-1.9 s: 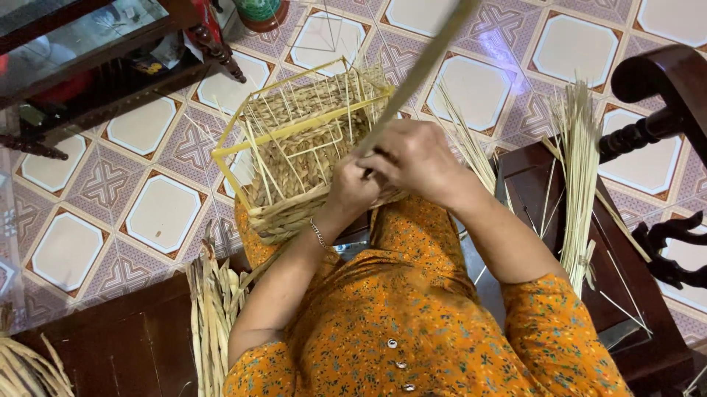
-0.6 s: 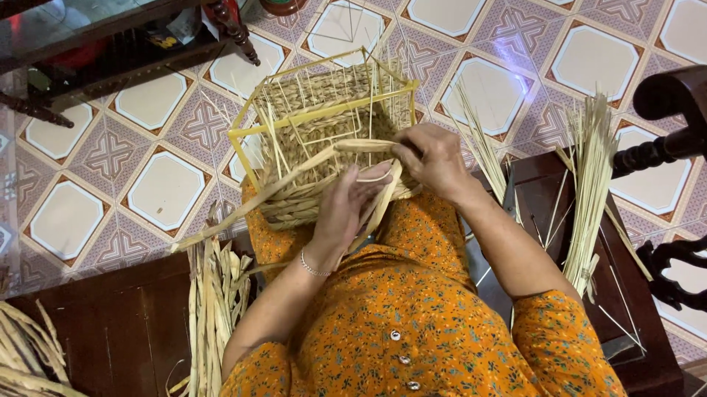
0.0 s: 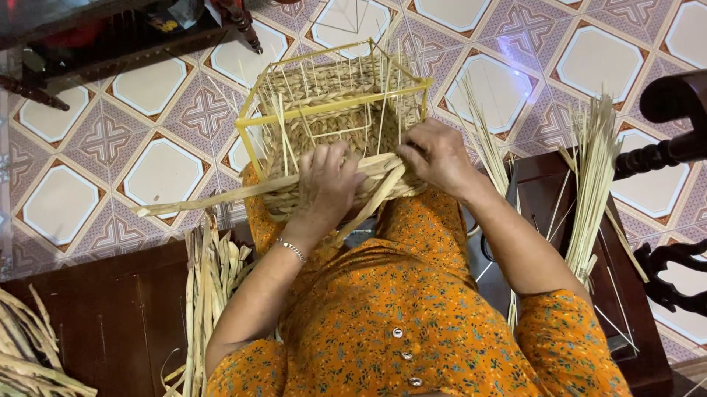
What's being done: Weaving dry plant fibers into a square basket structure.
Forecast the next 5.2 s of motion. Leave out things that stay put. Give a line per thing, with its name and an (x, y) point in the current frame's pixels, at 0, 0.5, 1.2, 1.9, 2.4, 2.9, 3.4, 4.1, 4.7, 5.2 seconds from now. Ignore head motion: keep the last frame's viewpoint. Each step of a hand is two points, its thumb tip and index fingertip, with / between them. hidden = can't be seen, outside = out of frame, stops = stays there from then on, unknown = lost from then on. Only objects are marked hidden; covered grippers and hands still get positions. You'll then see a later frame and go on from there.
long dried fiber strand: (260, 190) (243, 212) (241, 214) (369, 210) (364, 222) (362, 217) (229, 224) (243, 91) (245, 151) (229, 192)
long dried fiber strand: (370, 205) (379, 191) (339, 216) (326, 217) (314, 226) (324, 217) (264, 234) (349, 150) (335, 237) (336, 214)
left hand: (367, 176)/(358, 162) (368, 180)/(375, 166) (377, 174)/(364, 163) (352, 166)/(373, 161) (322, 186)/(318, 177) (302, 190)/(297, 184) (335, 189)/(335, 183) (364, 152)/(364, 159) (343, 176)/(358, 173) (331, 177)/(321, 160)
right hand: (399, 150)/(407, 149) (387, 144)/(388, 140) (393, 156)/(391, 148) (386, 147)/(391, 144) (378, 165)/(384, 154) (379, 148)/(390, 135) (373, 171)/(362, 154) (378, 163)/(379, 155) (371, 157)/(378, 155) (366, 172)/(367, 167)

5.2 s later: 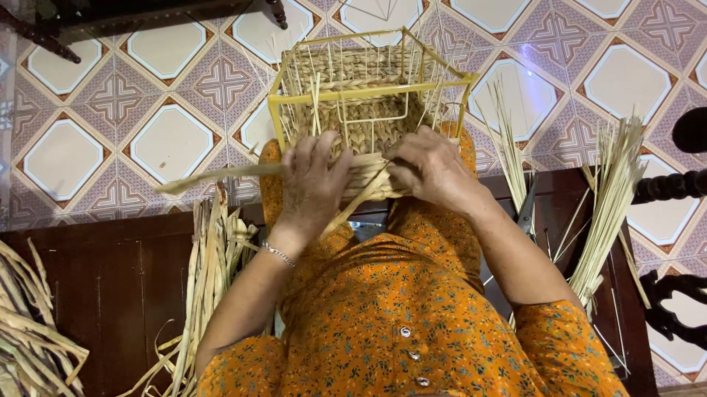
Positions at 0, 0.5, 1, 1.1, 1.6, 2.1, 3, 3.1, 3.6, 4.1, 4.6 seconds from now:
long dried fiber strand: (249, 171) (247, 212) (232, 195) (228, 203) (252, 186) (254, 177) (272, 221) (261, 232) (345, 177) (338, 181) (320, 193)
long dried fiber strand: (353, 205) (360, 197) (342, 152) (333, 130) (347, 135) (303, 164) (419, 168) (444, 149) (411, 141) (352, 138) (323, 138)
left hand: (355, 167)/(347, 148) (347, 180)/(343, 168) (327, 160)/(331, 149) (338, 160)/(343, 148) (355, 147)/(366, 136) (366, 141)/(364, 136) (340, 161)/(337, 157) (335, 174)/(333, 163) (329, 165)/(331, 170) (326, 166)/(319, 164) (291, 171)/(298, 174)
right hand: (390, 166)/(391, 161) (385, 143)/(394, 129) (376, 162)/(377, 150) (379, 152)/(382, 141) (377, 150)/(384, 140) (376, 152)/(386, 128) (383, 146)/(385, 137) (391, 144)/(391, 134) (452, 145)/(465, 122) (451, 144)/(443, 150) (445, 143)/(442, 150)

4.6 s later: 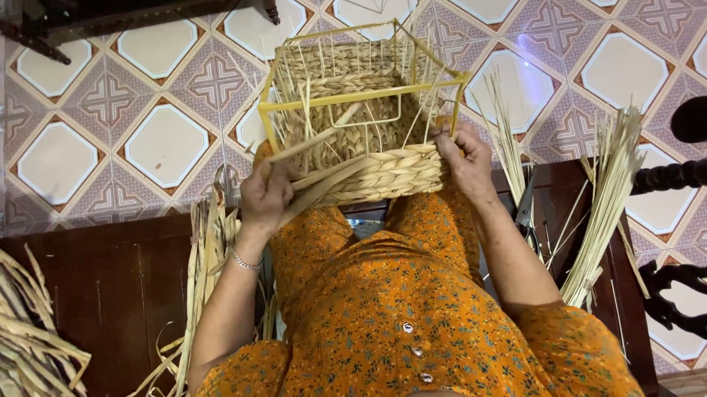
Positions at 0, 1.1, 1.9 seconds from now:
woven basket with yellow wire frame: (359, 114) (366, 115) (343, 118)
long dried fiber strand: (315, 193) (334, 197) (324, 222)
long dried fiber strand: (317, 138) (263, 179) (273, 174)
left hand: (285, 172)/(293, 175) (298, 233)/(302, 230) (204, 237)/(192, 236)
right hand: (439, 141)/(437, 147) (374, 152)/(379, 144) (372, 158)/(372, 150)

